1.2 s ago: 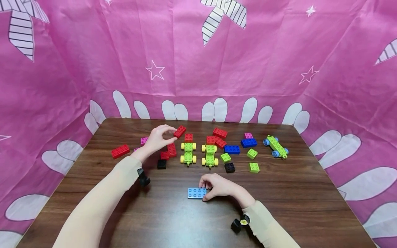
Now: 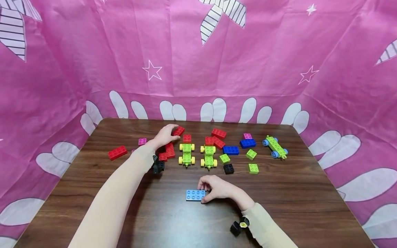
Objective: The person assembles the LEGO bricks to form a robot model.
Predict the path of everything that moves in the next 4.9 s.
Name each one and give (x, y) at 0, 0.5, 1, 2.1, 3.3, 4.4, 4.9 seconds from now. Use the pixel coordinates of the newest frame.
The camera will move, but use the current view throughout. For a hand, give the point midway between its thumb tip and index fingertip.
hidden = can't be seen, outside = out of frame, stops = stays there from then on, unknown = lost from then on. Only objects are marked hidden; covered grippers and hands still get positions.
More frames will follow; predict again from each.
red 2x4 brick: (178, 132) (179, 131) (178, 132) (175, 131) (183, 169) (185, 191) (185, 193)
left hand: (182, 131) (182, 132) (181, 133) (178, 133) (185, 172) (188, 194) (187, 196)

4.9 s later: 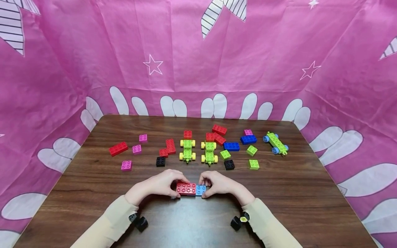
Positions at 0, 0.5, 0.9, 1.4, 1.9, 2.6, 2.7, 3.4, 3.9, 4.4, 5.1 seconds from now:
left hand: (188, 192) (188, 194) (189, 194) (193, 190) (195, 191) stops

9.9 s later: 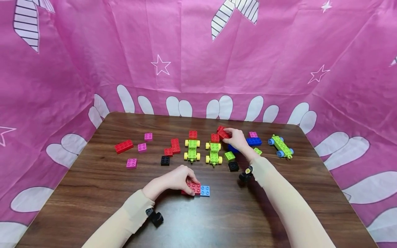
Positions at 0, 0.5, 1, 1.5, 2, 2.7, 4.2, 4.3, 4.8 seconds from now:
red 2x4 brick: (224, 135) (226, 133) (226, 150) (218, 171) (213, 184) (211, 188) stops
right hand: (228, 134) (233, 134) (229, 150) (220, 172) (215, 185) (212, 190) (205, 192) stops

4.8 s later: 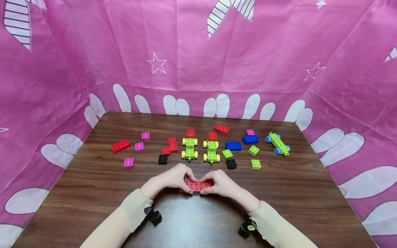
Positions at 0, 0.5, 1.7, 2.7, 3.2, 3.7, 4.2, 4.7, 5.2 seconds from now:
red 2x4 brick: (190, 187) (190, 186) (189, 187) (189, 186) (188, 187) (189, 187) (189, 187) (192, 180) (198, 173)
left hand: (198, 190) (198, 191) (189, 181) (186, 142) (189, 136) (194, 133) (195, 133) stops
right hand: (203, 190) (203, 191) (195, 188) (189, 190) (189, 190) (190, 190) (190, 190) (193, 184) (199, 176)

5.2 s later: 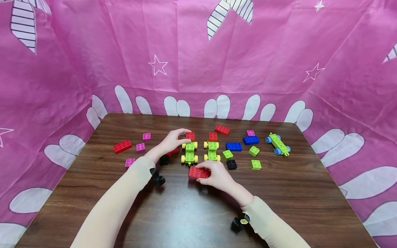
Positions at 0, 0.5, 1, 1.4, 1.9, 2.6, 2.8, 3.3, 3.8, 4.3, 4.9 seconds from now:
red 2x4 brick: (198, 173) (204, 163) (205, 155) (203, 152) (200, 151) (199, 151) (199, 152) (197, 154) (195, 156) stops
red 2x4 brick: hidden (215, 166) (217, 159) (215, 156) (212, 155) (211, 155) (211, 155) (209, 156) hidden hidden hidden
green wheeled base with yellow wheels and red top brick: (190, 151) (188, 154) (189, 166) (190, 173) (190, 176) stops
left hand: (195, 136) (193, 140) (195, 152) (196, 159) (195, 162) stops
right hand: (199, 176) (206, 165) (207, 157) (205, 154) (201, 152) (201, 153) (201, 154) (198, 156) (196, 158) stops

